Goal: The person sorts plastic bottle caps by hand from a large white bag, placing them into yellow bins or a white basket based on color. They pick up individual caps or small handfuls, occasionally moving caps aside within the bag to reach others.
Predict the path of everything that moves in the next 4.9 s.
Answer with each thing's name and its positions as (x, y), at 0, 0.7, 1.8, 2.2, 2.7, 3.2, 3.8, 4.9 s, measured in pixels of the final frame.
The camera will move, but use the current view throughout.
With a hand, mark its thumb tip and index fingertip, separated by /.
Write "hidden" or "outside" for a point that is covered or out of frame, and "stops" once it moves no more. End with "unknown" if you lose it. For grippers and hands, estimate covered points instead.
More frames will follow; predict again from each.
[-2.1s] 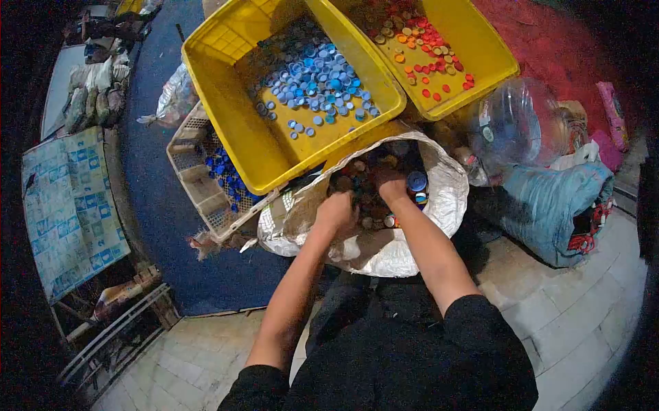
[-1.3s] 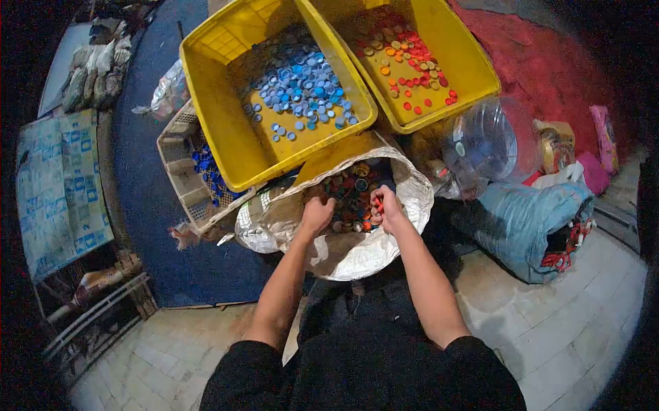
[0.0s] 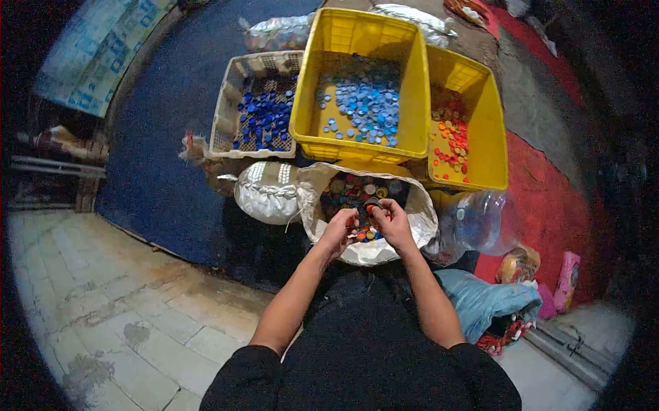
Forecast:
large white woven bag: (367, 213) (367, 213) (367, 213) (371, 206) (361, 207) (371, 204) (374, 198) (371, 208)
handful of red bottle caps: (372, 209) (414, 234) hidden hidden hidden hidden hidden hidden
handful of red bottle caps: (350, 222) (387, 229) hidden hidden hidden hidden hidden hidden
left hand: (353, 212)/(356, 214) (383, 208)/(399, 216) (429, 120)/(441, 129) (356, 194)/(354, 195) (306, 236)/(311, 238) (306, 238)/(313, 239) (338, 247)/(354, 234) (373, 175)/(371, 166)
right hand: (374, 209)/(376, 205) (409, 226)/(406, 228) (490, 188)/(476, 180) (405, 216)/(402, 215) (367, 254)/(373, 246) (388, 184)/(389, 183) (371, 172)/(377, 162) (371, 225)/(375, 225)

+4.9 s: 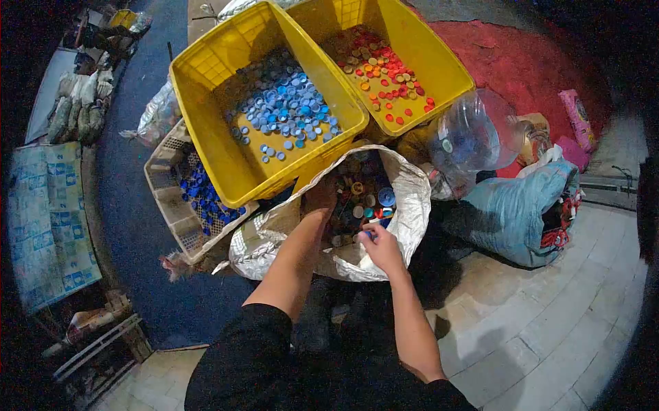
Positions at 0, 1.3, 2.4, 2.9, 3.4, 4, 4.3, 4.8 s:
handful of light blue bottle caps: (369, 233) hidden (395, 243) (385, 248) hidden hidden hidden hidden
left hand: (332, 176)/(325, 168) (321, 227)/(336, 220) (327, 237)/(349, 231) (328, 229)/(349, 229) (209, 228)/(244, 191) (295, 266)/(288, 249) (272, 257)/(270, 250) (264, 255)/(265, 244)
right hand: (362, 234)/(367, 228) (348, 176)/(349, 166) (394, 241)/(386, 227) (389, 226)/(375, 231) (341, 178)/(338, 152) (379, 261)/(380, 250) (377, 264)/(382, 252) (331, 225)/(337, 216)

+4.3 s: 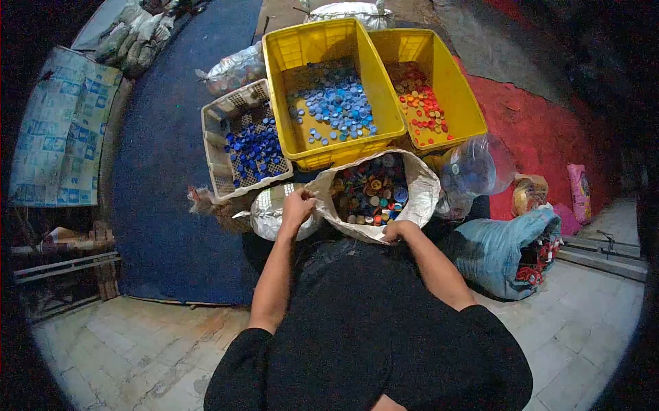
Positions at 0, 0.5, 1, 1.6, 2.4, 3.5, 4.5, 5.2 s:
handful of dark blue bottle caps: hidden hidden hidden (370, 193) hidden hidden (391, 205) (398, 200)
handful of dark blue bottle caps: hidden hidden hidden hidden hidden (351, 220) hidden (362, 209)
left hand: (314, 200)/(312, 196) (311, 196)/(312, 189) (315, 198)/(316, 192) (362, 191)/(360, 184) (336, 195)/(328, 201) (344, 215)/(352, 216) (358, 218)/(352, 215) (362, 202)/(365, 204)
right hand: (381, 244)/(386, 238) (357, 199)/(362, 196) (335, 182)/(335, 175) (370, 184)/(370, 183) (374, 204)/(377, 200) (370, 207)/(370, 211) (386, 206)/(386, 205) (394, 191)/(388, 189)

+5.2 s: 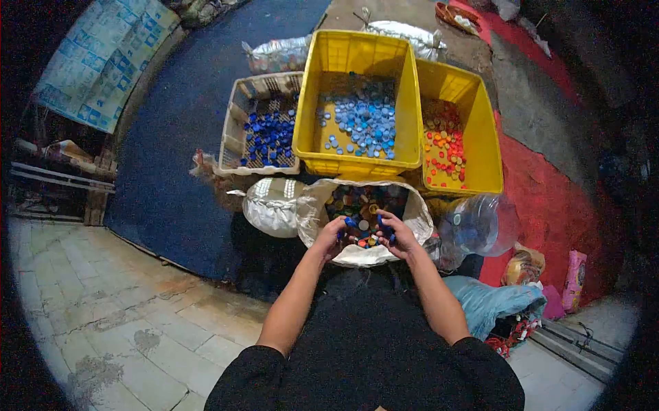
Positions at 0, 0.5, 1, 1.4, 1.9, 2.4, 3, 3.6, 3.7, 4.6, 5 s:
handful of dark blue bottle caps: (386, 229) (319, 203) hidden hidden hidden hidden hidden hidden hidden hidden hidden
handful of dark blue bottle caps: (347, 226) (275, 194) hidden hidden hidden hidden hidden hidden hidden hidden hidden
left hand: (349, 219)/(352, 222) (273, 186)/(277, 188) (234, 166)/(246, 169) (302, 198)/(289, 181) (327, 165)/(321, 172) (334, 213)/(341, 198) (367, 217)/(363, 210) (358, 196)/(357, 187) (363, 188)/(362, 178) (365, 233)/(364, 232) (357, 236)/(355, 236)
right hand: (386, 219)/(380, 215) (318, 185)/(312, 192) (323, 185)/(320, 187) (350, 226)/(355, 224) (389, 186)/(390, 188) (370, 176)/(378, 167) (378, 184)/(381, 179) (390, 197)/(393, 195) (396, 210)/(394, 210) (374, 181)/(377, 174) (365, 176)/(371, 167)

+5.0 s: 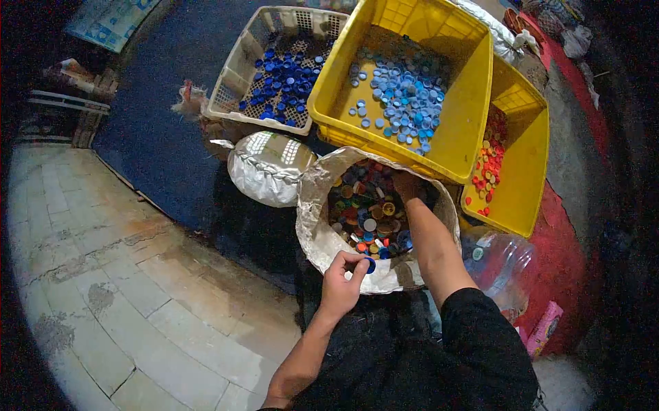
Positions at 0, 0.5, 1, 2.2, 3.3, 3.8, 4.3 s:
dark blue bottle cap: (369, 265) (353, 250) (399, 297) (288, 190) hidden hidden hidden
bright blue bottle cap: hidden (407, 226) (419, 292) hidden hidden hidden hidden
left hand: (366, 262)/(363, 259) (354, 240)/(359, 244) (426, 301)/(419, 296) (269, 149)/(304, 171) (332, 198)/(313, 150) (330, 169)/(335, 168) (332, 180)/(325, 145)
right hand: (391, 166)/(401, 156) (410, 236)/(416, 220) (421, 309)/(437, 292) (360, 206)/(343, 202) (399, 207)/(409, 206) (393, 196)/(407, 188) (411, 185)/(419, 177)

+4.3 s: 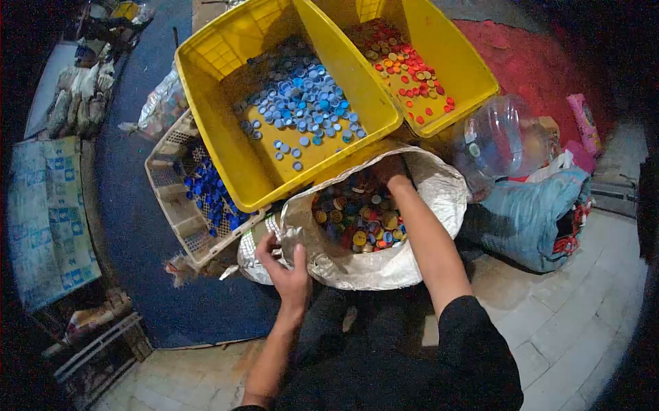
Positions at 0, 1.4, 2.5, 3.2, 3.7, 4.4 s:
small handful of blue bottle caps: hidden hidden hidden (409, 233) (393, 239) (407, 216)
left hand: (300, 247)/(269, 233) (366, 181)/(365, 162) (367, 190)/(365, 171) (358, 224)/(351, 217) (359, 224)/(358, 215) (356, 178)/(350, 163)
right hand: (371, 159)/(370, 146) (381, 162)/(382, 153) (351, 161)/(352, 154) (416, 220)/(414, 227) (384, 239)/(390, 231) (426, 199)/(405, 200)

